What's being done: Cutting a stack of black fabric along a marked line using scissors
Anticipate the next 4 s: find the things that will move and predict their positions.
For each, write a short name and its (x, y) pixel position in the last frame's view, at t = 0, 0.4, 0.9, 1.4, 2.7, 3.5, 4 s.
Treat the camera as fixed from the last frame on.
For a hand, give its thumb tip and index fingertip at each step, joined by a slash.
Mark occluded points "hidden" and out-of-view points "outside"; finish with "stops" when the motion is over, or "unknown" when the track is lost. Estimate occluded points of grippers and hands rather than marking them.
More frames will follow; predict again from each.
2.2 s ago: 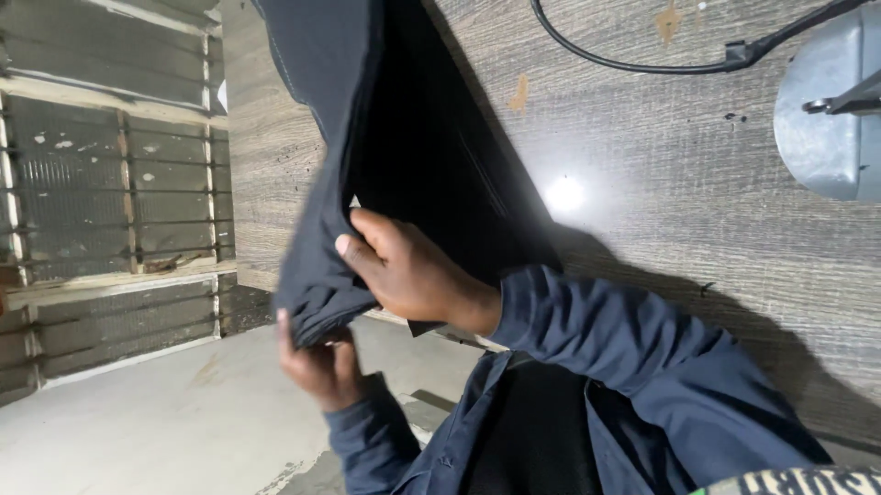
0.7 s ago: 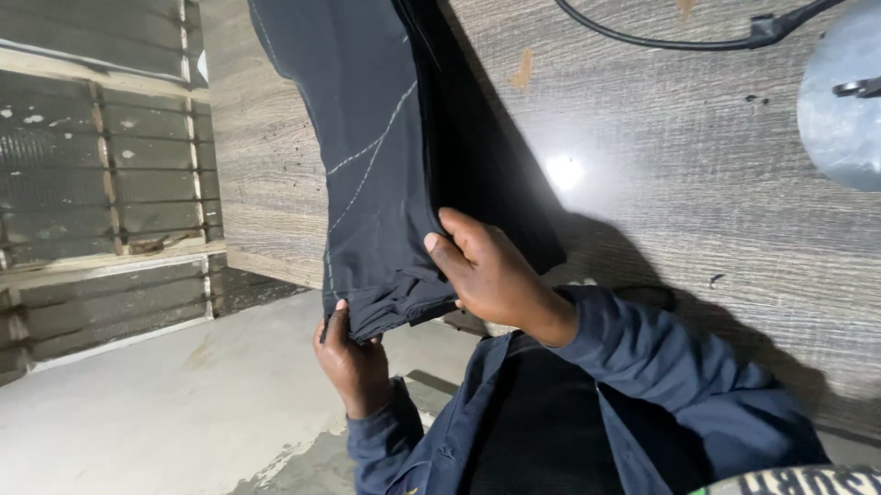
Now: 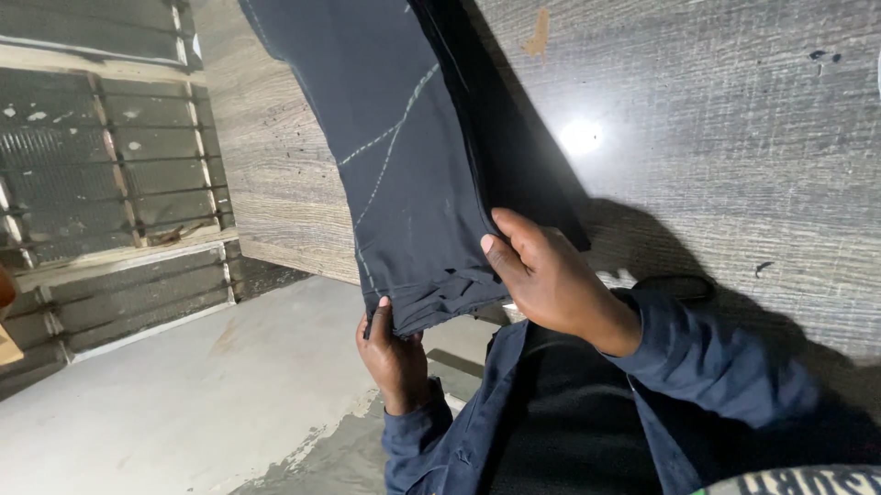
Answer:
stack of black fabric with chalk lines: (420, 144) (429, 139) (436, 147) (445, 146) (426, 140) (404, 140) (406, 149)
left hand: (410, 317)/(388, 300) (413, 296)/(410, 299) (426, 295)/(424, 309) (425, 299)/(424, 316) (412, 261)/(405, 297) (408, 357)/(472, 352) (375, 293)/(383, 293)
right hand: (484, 243)/(483, 226) (502, 241)/(501, 225) (524, 238)/(524, 226) (540, 237)/(554, 245) (467, 222)/(467, 199) (401, 267)/(387, 215) (456, 254)/(444, 202)

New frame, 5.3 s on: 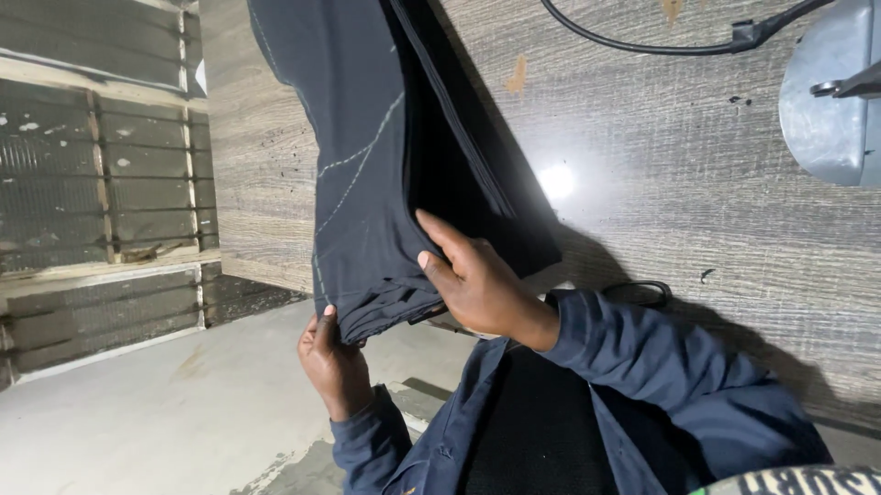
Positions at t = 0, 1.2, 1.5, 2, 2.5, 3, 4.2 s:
stack of black fabric with chalk lines: (392, 154) (411, 166) (413, 165) (418, 165) (423, 164) (423, 163) (415, 171)
left hand: (331, 308)/(341, 332) (380, 297)/(388, 306) (387, 298)/(394, 307) (394, 294)/(402, 303) (397, 291)/(405, 304) (399, 293)/(404, 310) (401, 305)/(410, 307)
right hand: (421, 259)/(418, 213) (473, 249)/(460, 209) (483, 249)/(469, 208) (491, 242)/(481, 211) (506, 239)/(511, 244) (486, 211)/(501, 196) (450, 243)/(457, 225)

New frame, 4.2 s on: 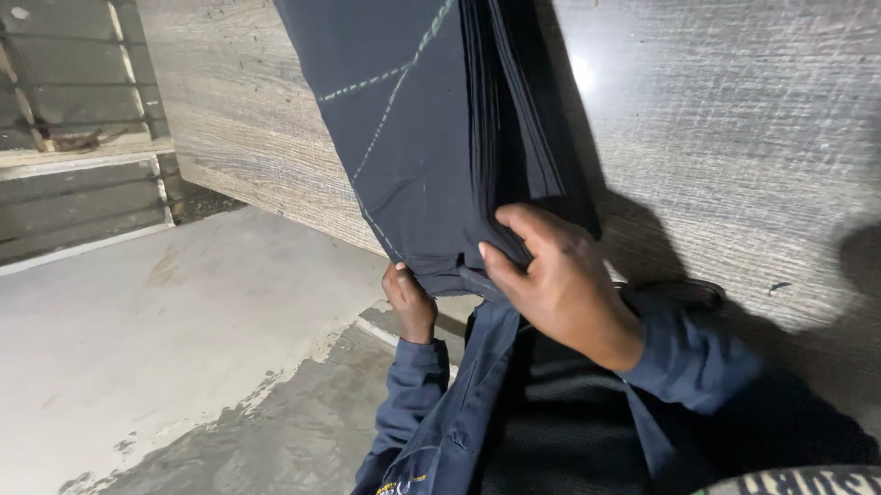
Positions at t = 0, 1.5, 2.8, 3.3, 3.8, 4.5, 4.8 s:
stack of black fabric with chalk lines: (434, 110) (395, 167) (419, 215) (410, 221) (384, 212) (365, 170) (359, 168)
black-handled scissors: (677, 292) (677, 292) (624, 315) (602, 329) (673, 330) (574, 285) (549, 288)
left hand: (402, 271)/(412, 270) (513, 333)/(471, 269) (527, 279)/(527, 279) (459, 267)/(447, 269) (479, 281)/(456, 272) (507, 270)/(500, 253) (510, 277)/(508, 256)
right hand: (485, 246)/(496, 221) (500, 265)/(493, 211) (642, 344)/(631, 333) (638, 385)/(627, 359) (691, 414)/(730, 371) (606, 357)/(607, 301) (584, 343)/(562, 297)

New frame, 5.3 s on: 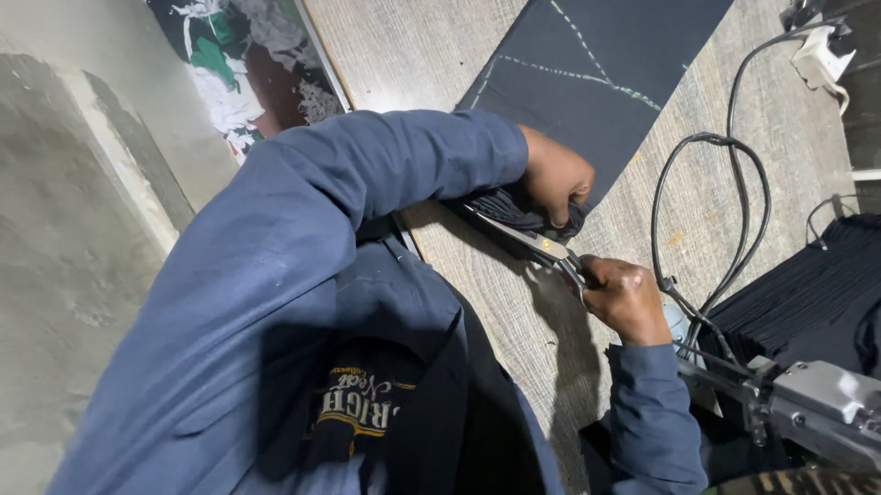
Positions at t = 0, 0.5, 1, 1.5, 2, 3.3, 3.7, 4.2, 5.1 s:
stack of black fabric with chalk lines: (585, 80) (591, 75) (595, 75) (591, 87) (595, 123) (612, 82) (628, 71) (693, 108) (686, 119)
black-handled scissors: (553, 250) (560, 237) (525, 223) (502, 218) (487, 284) (529, 328) stops
left hand: (558, 221)/(552, 214) (582, 194)/(567, 187) (582, 202)/(570, 202) (595, 179)/(577, 175) (602, 161)/(604, 172) (569, 126)/(589, 135) (575, 137)/(592, 145) (537, 235)/(532, 248) (481, 167)/(481, 164)
right hand: (583, 291)/(580, 267) (561, 281)/(587, 250) (538, 259)/(569, 259) (513, 258)/(551, 263) (494, 319)/(522, 328) (578, 240)/(583, 249) (609, 240)/(604, 225) (591, 206)/(651, 189) (633, 224)/(679, 196)

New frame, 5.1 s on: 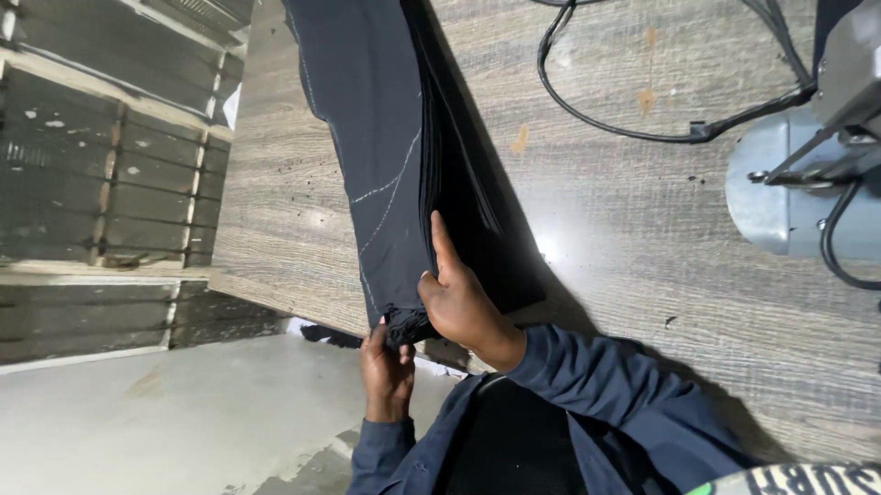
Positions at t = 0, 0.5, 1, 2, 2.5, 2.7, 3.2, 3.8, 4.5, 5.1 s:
stack of black fabric with chalk lines: (406, 172) (415, 173) (428, 171) (432, 180) (429, 180) (430, 181) (437, 183) (442, 195) (440, 203) (432, 203)
left hand: (390, 323)/(386, 324) (392, 316)/(394, 318) (390, 306)/(393, 312) (384, 305)/(391, 314) (391, 301)/(398, 310) (393, 298)/(400, 308) (398, 297)/(404, 306) (401, 299)/(406, 307) (399, 306)/(403, 316) (398, 301)/(395, 330)
right hand: (426, 272)/(437, 214) (433, 279)/(438, 211) (450, 263)/(457, 194) (467, 271)/(470, 213) (475, 257)/(475, 200) (479, 256)/(479, 200) (484, 255)/(481, 199) (498, 271)/(495, 245) (505, 264)/(508, 287) (488, 247)/(508, 238)

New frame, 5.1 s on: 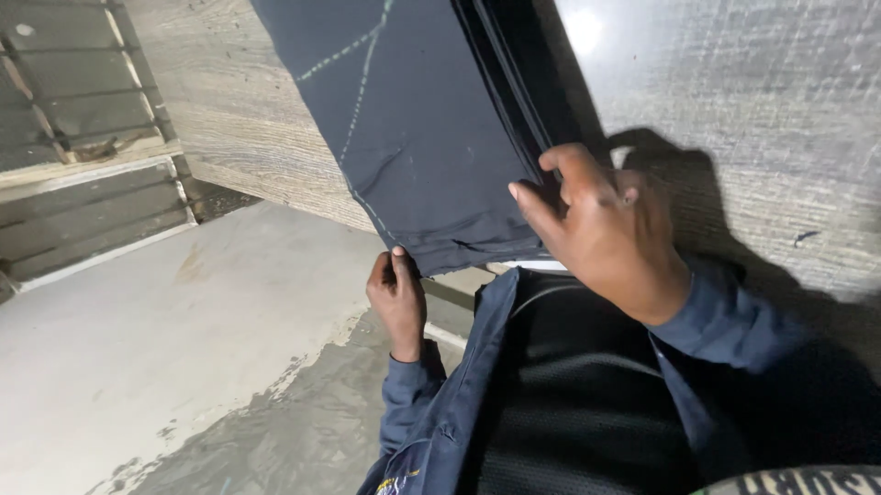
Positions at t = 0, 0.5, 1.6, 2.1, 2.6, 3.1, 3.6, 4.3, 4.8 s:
stack of black fabric with chalk lines: (413, 99) (403, 92) (387, 119) (392, 98) (395, 93) (397, 89) (414, 81) (433, 72) (432, 75)
left hand: (396, 249)/(400, 285) (396, 256)/(406, 289) (395, 300)/(451, 292) (394, 281)/(411, 286) (399, 284)/(410, 286) (412, 285)/(415, 287) (402, 280)/(409, 286) (391, 280)/(402, 281) (394, 275)/(403, 278)
right hand: (516, 190)/(548, 168) (491, 233)/(516, 231) (398, 269)/(396, 205) (402, 291)/(398, 215) (416, 284)/(396, 216) (447, 264)/(447, 197) (475, 253)/(476, 194) (506, 227)/(500, 174) (532, 222)/(524, 199)

